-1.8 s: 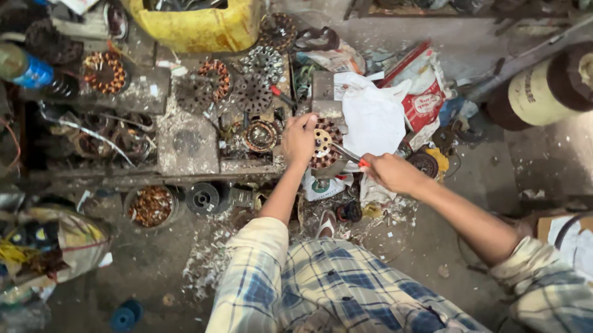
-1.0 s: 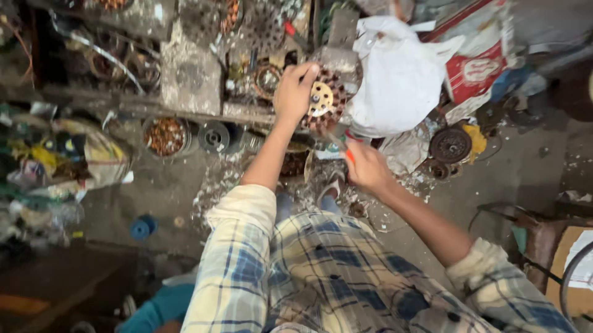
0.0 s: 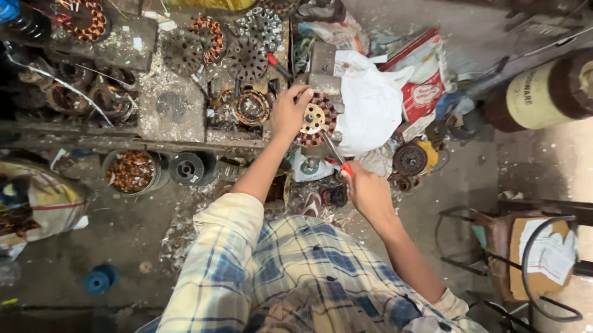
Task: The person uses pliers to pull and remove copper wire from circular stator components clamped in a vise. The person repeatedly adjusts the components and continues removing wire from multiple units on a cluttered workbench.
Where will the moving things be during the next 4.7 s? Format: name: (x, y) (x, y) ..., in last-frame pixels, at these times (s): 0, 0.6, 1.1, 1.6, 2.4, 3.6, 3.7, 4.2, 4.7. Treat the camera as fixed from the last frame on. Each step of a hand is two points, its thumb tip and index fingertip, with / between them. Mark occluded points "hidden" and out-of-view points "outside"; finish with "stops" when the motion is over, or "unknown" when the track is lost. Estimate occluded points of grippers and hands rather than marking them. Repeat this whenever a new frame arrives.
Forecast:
red-handled pliers: (344, 166) (332, 161) (303, 210) (340, 179) (343, 166) hidden hidden (317, 188) (325, 161)
round stator with cream centre: (312, 118) (314, 117) (302, 119) (306, 120) (311, 119) (294, 120) (293, 121) (304, 121) (305, 119)
left hand: (310, 92)/(307, 88) (312, 90)/(308, 86) (301, 91)/(297, 87) (304, 88)/(296, 87) (308, 89)/(305, 89) (290, 91)/(287, 93) (290, 91)/(288, 93) (312, 91)/(308, 87) (313, 90)/(309, 87)
right hand: (345, 174)/(352, 170) (332, 160)/(325, 164) (309, 214)/(300, 201) (337, 185)/(336, 185) (348, 180)/(352, 173) (299, 210)/(300, 207) (308, 221)/(313, 219) (313, 191)/(317, 192) (321, 166)/(322, 170)

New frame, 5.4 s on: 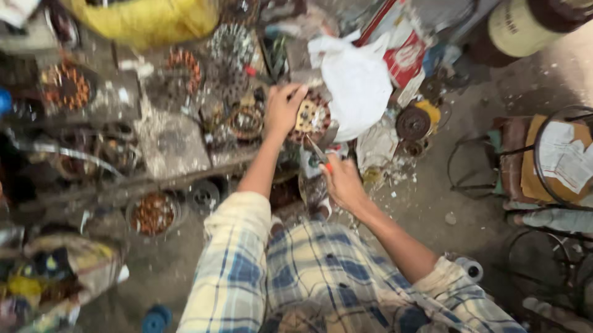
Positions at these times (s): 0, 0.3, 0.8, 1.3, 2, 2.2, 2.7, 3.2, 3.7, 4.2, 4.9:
red-handled pliers: (325, 163) (317, 207) (352, 188) (338, 148) (331, 184) (315, 205) (344, 188) (341, 146) (326, 154) (342, 205) (350, 184)
left hand: (305, 88)/(299, 85) (302, 91)/(297, 87) (301, 90)/(293, 91) (305, 86)/(303, 84) (302, 87)/(298, 85) (298, 90)/(294, 87) (295, 91)/(288, 95) (300, 85)/(297, 84) (296, 85)/(294, 84) (293, 89)/(290, 89) (293, 87)/(290, 89)
right hand: (324, 171)/(326, 163) (319, 212)/(316, 206) (349, 194)/(350, 192) (340, 158)/(350, 155) (327, 186)/(325, 172) (322, 210)/(311, 200) (341, 192)/(343, 189) (342, 157)/(345, 158) (322, 153)/(323, 156) (336, 206)/(333, 196) (347, 188)/(348, 187)

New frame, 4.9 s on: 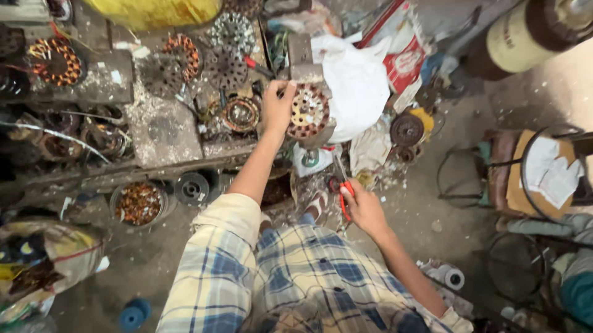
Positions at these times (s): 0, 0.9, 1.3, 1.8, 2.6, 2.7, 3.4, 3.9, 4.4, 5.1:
red-handled pliers: (345, 185) (318, 147) (316, 207) (347, 200) (330, 152) (320, 153) (333, 224) (335, 167) (321, 152) (329, 220)
right hand: (342, 188)/(343, 188) (314, 146)/(321, 146) (318, 208)/(310, 197) (342, 202)/(341, 201) (328, 149)/(317, 153) (320, 150)/(312, 154) (329, 227)/(325, 218) (334, 176)/(336, 173) (317, 150)/(309, 152) (333, 229)/(326, 217)

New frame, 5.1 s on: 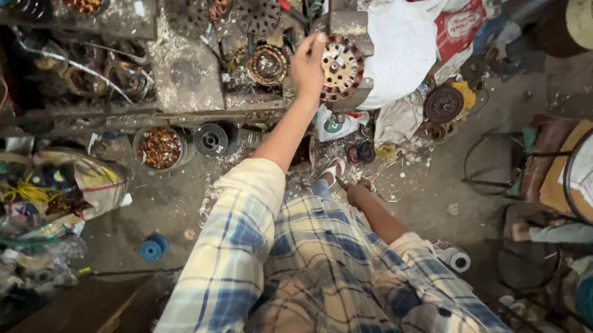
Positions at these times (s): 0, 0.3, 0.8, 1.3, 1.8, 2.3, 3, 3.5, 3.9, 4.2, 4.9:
red-handled pliers: (347, 189) (364, 164) (353, 124) (339, 122) (332, 176) (366, 166) (352, 125) (347, 121) (331, 173) (354, 178) (355, 118)
left hand: (323, 36)/(320, 35) (337, 31)/(332, 33) (339, 32)/(340, 34) (338, 32)/(337, 32) (332, 34)/(331, 34) (319, 41)/(319, 49) (331, 35)/(332, 36) (326, 40)/(328, 41) (324, 38)/(324, 39) (317, 45)/(317, 46) (329, 34)/(329, 33)
right hand: (349, 199)/(344, 186) (361, 167)/(360, 164) (350, 135)/(358, 134) (333, 119)/(330, 123) (335, 179)/(330, 164) (362, 170)/(364, 168) (354, 126)/(342, 127) (342, 123)/(349, 121) (334, 178)/(328, 169) (346, 176)/(351, 176) (357, 115)/(348, 120)

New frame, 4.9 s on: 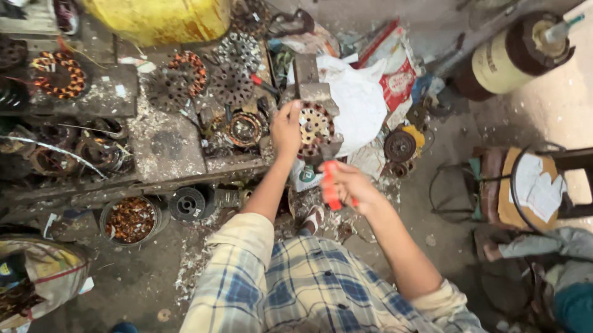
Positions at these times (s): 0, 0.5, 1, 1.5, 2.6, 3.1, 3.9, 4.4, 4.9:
red-handled pliers: (330, 169) (331, 199) (337, 230) (333, 180) (328, 236) (334, 185) (324, 173) (331, 235) (344, 193)
left hand: (297, 103)/(296, 102) (295, 103)/(294, 101) (287, 108)/(286, 106) (301, 102)/(299, 99) (295, 106)/(294, 105) (290, 108)/(290, 106) (289, 104)/(289, 102) (285, 105)/(284, 104) (295, 102)/(292, 97)
right hand: (332, 167)/(323, 172) (327, 200)/(327, 188) (330, 231)/(333, 231) (331, 189)/(338, 185) (321, 235)/(322, 230) (332, 190)/(338, 186) (318, 177)/(322, 176) (326, 237)/(328, 236) (344, 198)/(344, 198)

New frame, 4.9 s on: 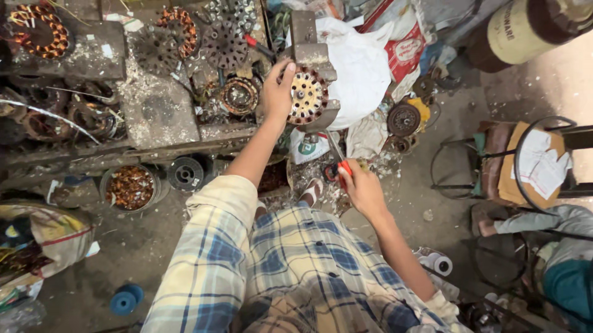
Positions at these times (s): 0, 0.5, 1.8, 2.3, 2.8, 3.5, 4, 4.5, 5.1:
red-handled pliers: (342, 164) (339, 141) (325, 136) (323, 140) (315, 154) (332, 181) (343, 197) (343, 149) (339, 149)
left hand: (293, 66)/(290, 61) (296, 65)/(293, 65) (290, 66)/(289, 66) (288, 66)/(288, 67) (286, 69)/(291, 66) (280, 68)/(290, 64) (287, 72)/(287, 72) (301, 69)/(294, 64) (300, 70)/(297, 68)
right hand: (341, 169)/(342, 169) (338, 150)/(342, 150) (319, 136)/(322, 134) (318, 141)/(323, 141) (310, 151)/(304, 150) (322, 176)/(324, 167) (334, 200)/(335, 199) (342, 154)/(343, 153) (341, 147)/(330, 149)

